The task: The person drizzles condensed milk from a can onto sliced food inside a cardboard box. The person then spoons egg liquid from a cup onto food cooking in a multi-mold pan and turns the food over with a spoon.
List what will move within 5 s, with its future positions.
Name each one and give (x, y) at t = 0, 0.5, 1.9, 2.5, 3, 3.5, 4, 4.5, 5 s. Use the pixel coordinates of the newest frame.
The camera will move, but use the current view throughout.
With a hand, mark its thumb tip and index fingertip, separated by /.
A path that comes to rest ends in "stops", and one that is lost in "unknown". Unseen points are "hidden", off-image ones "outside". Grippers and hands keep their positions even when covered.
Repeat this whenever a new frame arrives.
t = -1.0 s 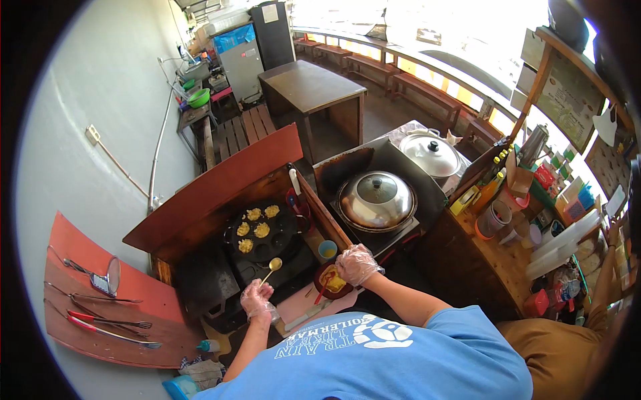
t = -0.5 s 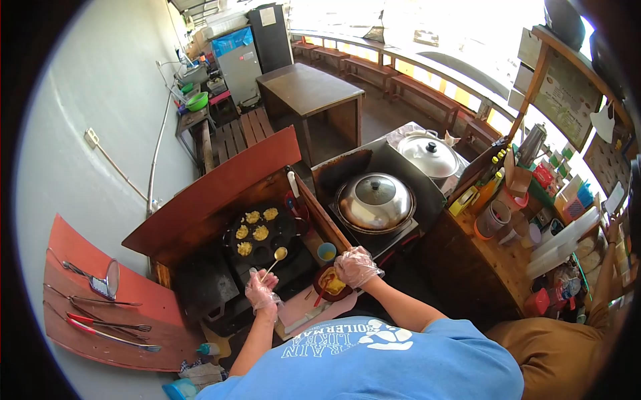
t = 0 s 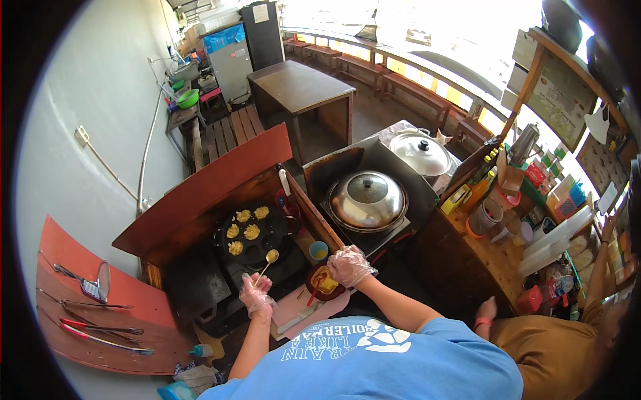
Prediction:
metal spoon: (268, 263) (262, 265) (254, 280) (250, 285) (256, 281) (261, 279) stops
left hand: (242, 276)/(255, 275) (244, 277)/(253, 276) (242, 295)/(245, 293) (237, 301)/(240, 297) (239, 294)/(244, 291) (244, 292)/(248, 289) stops
right hand: (331, 265)/(337, 266) (331, 265)/(336, 266) (334, 296)/(333, 294) (330, 303)/(332, 301) (326, 298)/(326, 295) (324, 292)/(324, 297) (330, 294)/(331, 294) stops

